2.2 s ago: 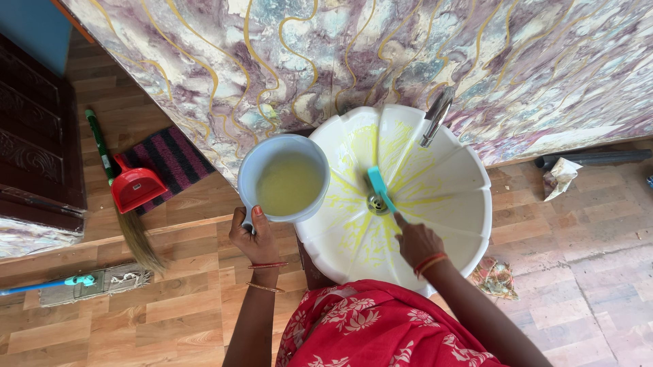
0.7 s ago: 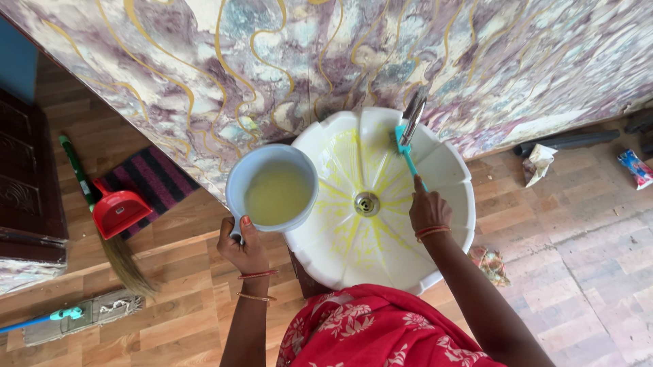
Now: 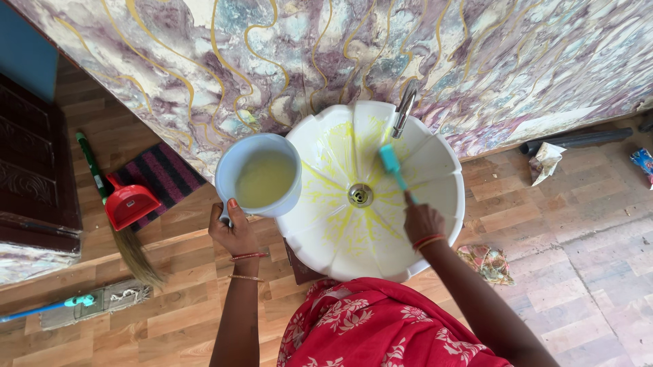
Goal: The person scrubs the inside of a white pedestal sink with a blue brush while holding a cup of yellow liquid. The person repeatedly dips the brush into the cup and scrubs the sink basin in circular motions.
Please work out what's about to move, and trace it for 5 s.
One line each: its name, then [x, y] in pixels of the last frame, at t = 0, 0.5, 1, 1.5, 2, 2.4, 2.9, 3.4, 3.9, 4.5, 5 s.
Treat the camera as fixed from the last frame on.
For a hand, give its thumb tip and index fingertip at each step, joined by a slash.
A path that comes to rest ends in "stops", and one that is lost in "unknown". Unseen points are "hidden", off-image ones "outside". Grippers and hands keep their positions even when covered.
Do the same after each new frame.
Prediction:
turquoise scrub brush: [398, 177] [415, 180] [431, 203] [409, 201] [390, 213] [385, 226] [387, 249] [363, 260] [331, 216] [326, 215] [329, 231]
left hand: [231, 199]/[239, 210] [230, 197]/[236, 207] [232, 196]/[239, 207] [231, 199]/[235, 206] [234, 201]/[238, 209] [237, 200]/[240, 208] [241, 197]/[244, 204] [244, 196]/[244, 208] [235, 206]/[240, 214] [239, 205]/[236, 216] [233, 204]/[231, 212]
right hand: [404, 211]/[402, 192] [424, 212]/[424, 193] [448, 227]/[441, 211] [426, 216]/[422, 202] [411, 229]/[405, 212] [402, 236]/[397, 223] [412, 263]/[406, 250] [390, 279]/[382, 260] [345, 241]/[345, 223] [339, 240]/[338, 221] [352, 262]/[350, 237]

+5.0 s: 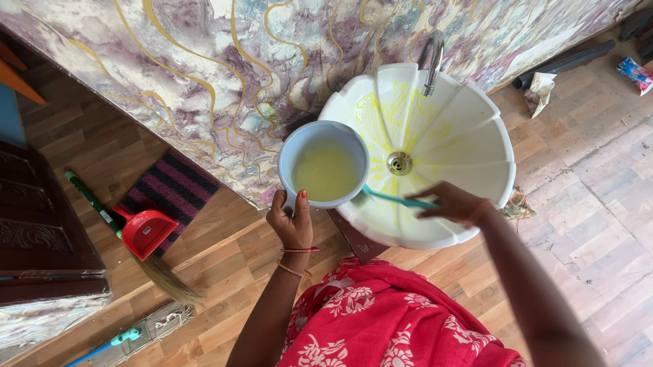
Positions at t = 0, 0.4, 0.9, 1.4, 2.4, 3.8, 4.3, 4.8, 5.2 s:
turquoise scrub brush: [386, 197] [413, 216] [385, 177] [384, 168] [401, 176] [392, 132] [371, 147] [398, 117] [380, 131]
left hand: [302, 189]/[298, 199] [302, 189]/[295, 201] [296, 189]/[291, 203] [294, 190]/[291, 205] [304, 194]/[303, 208] [311, 184]/[313, 194] stops
right hand: [419, 219]/[407, 197] [448, 237]/[432, 215] [402, 197]/[401, 182] [407, 192]/[403, 174] [420, 202]/[413, 181] [408, 158]/[405, 151] [402, 166]/[395, 153] [414, 146]/[409, 131] [404, 157]/[396, 138]

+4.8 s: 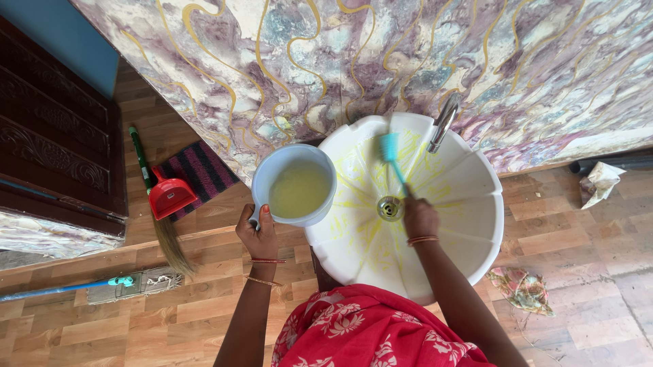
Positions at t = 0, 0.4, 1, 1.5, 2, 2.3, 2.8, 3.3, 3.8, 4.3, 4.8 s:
turquoise scrub brush: [396, 169] [376, 176] [404, 169] [363, 190] [363, 207] [438, 188] [393, 237] [409, 273] [389, 271] [369, 251] [421, 196]
right hand: [403, 202]/[403, 186] [392, 209]/[389, 188] [409, 201]/[411, 185] [385, 213]/[383, 206] [380, 234]/[377, 219] [437, 224]/[437, 210] [416, 258]/[408, 245] [447, 293]/[432, 277] [424, 297]/[412, 282] [398, 273]/[391, 257] [431, 226]/[432, 211]

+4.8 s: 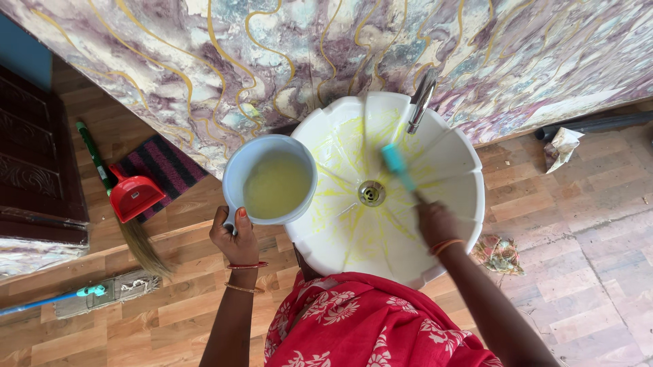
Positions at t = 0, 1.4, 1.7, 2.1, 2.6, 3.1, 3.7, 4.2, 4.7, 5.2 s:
turquoise scrub brush: [404, 177] [341, 212] [413, 148] [352, 177] [335, 201] [360, 178] [379, 180] [403, 169] [374, 196] [340, 228]
left hand: [241, 207]/[243, 221] [236, 211]/[241, 222] [236, 211]/[241, 223] [239, 210]/[241, 225] [237, 210]/[241, 221] [239, 207]/[242, 218] [240, 209]/[244, 218] [239, 209]/[238, 221] [232, 207]/[229, 219] [230, 206]/[229, 217]
right hand: [416, 207]/[416, 192] [365, 237]/[358, 221] [420, 182]/[423, 164] [380, 202]/[376, 188] [358, 220]/[351, 204] [378, 203]/[374, 189] [393, 210]/[393, 194] [405, 204]/[409, 186] [385, 226]/[387, 209] [357, 249]/[354, 234]

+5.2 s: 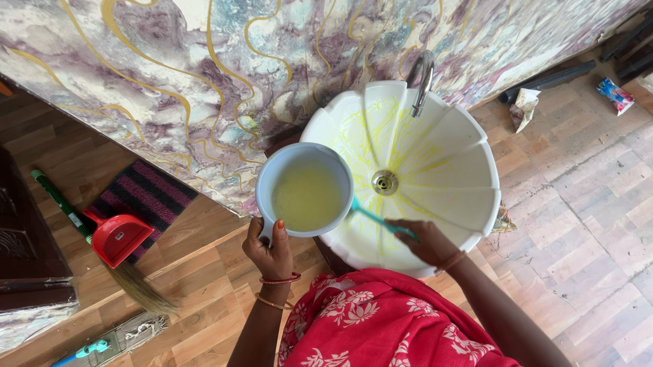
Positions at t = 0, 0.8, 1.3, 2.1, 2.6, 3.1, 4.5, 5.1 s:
light blue plastic mug: [304, 190] [302, 186] [299, 184] [298, 182] [302, 179] [380, 195] [415, 182] [290, 185]
turquoise scrub brush: [374, 218] [434, 201] [453, 240] [432, 221] [426, 218] [448, 225] [469, 228] [468, 186]
left hand: [279, 219]/[276, 230] [277, 217]/[276, 227] [275, 215]/[273, 224] [272, 214]/[272, 225] [274, 210]/[277, 221] [357, 200]/[348, 214] [381, 175]/[371, 191] [257, 208]/[262, 226]
right hand: [398, 235]/[390, 221] [452, 227]/[450, 210] [480, 258]/[471, 247] [457, 237]/[449, 225] [446, 239]/[443, 226] [479, 249]/[471, 234] [490, 250]/[498, 254] [484, 221]/[478, 203]

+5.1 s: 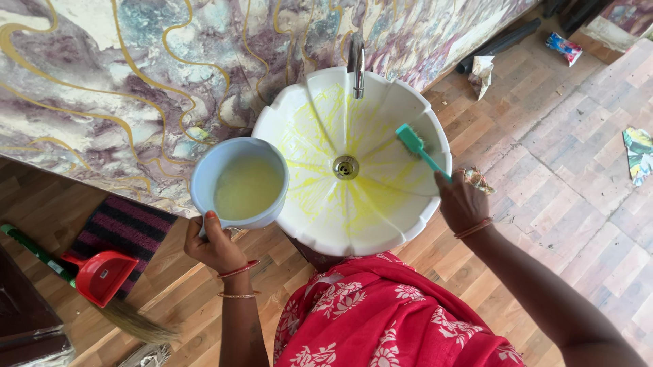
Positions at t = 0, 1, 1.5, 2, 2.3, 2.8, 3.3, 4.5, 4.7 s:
light blue plastic mug: [240, 183] [232, 180] [236, 179] [233, 182] [233, 182] [242, 180] [258, 177] [260, 174] [262, 172]
turquoise scrub brush: [426, 158] [430, 166] [385, 195] [370, 224] [367, 207] [385, 208] [340, 180] [327, 150] [324, 162]
left hand: [208, 211]/[219, 228] [216, 211]/[221, 227] [217, 209]/[221, 222] [214, 213]/[220, 223] [214, 215]/[221, 225] [229, 214]/[234, 228] [261, 208]/[263, 216] [268, 202]/[269, 206] [272, 201]/[271, 203]
right hand: [447, 189]/[439, 173] [448, 194]/[439, 184] [413, 213]/[404, 199] [413, 239]/[398, 220] [405, 218]/[390, 201] [427, 207]/[409, 198] [372, 191]/[361, 178] [356, 164]/[347, 152] [353, 173]/[342, 165]

